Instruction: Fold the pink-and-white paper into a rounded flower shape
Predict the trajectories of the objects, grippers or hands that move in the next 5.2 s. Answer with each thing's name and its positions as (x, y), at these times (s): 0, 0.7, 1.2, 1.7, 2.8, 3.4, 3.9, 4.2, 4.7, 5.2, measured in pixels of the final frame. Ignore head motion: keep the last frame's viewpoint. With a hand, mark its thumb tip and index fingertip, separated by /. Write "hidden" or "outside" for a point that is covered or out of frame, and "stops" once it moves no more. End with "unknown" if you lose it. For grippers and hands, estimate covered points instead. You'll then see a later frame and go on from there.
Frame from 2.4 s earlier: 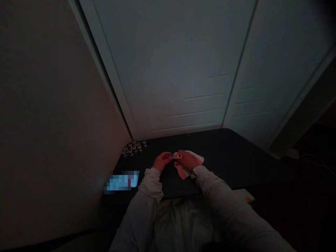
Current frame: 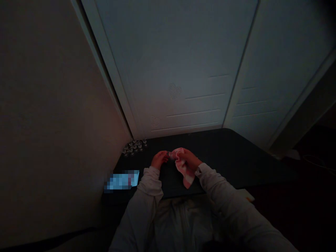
left hand: (166, 152)/(167, 153) (167, 152)/(167, 153) (168, 153)/(168, 153) (170, 154)/(169, 154) (173, 157)/(171, 155) (174, 158)/(172, 156) (174, 161)/(171, 154) stops

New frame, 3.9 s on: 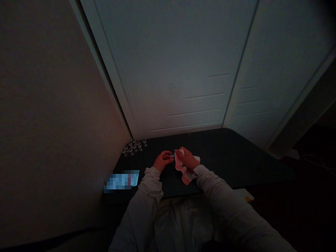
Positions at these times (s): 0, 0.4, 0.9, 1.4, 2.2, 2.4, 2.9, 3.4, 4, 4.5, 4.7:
small clear glass: (171, 157) (171, 157) (171, 156) (171, 158) (171, 157) (171, 157) (169, 155) (167, 155) (167, 155) (163, 154) (168, 156)
left hand: (174, 161)/(171, 154) (174, 160)/(171, 154) (172, 160)/(169, 154) (173, 163)/(171, 155) (174, 160)/(172, 155) (174, 160)/(172, 155) (170, 155)/(169, 153) (166, 152)/(166, 150) (165, 152)/(165, 150) (161, 150)/(160, 149) (167, 153)/(166, 152)

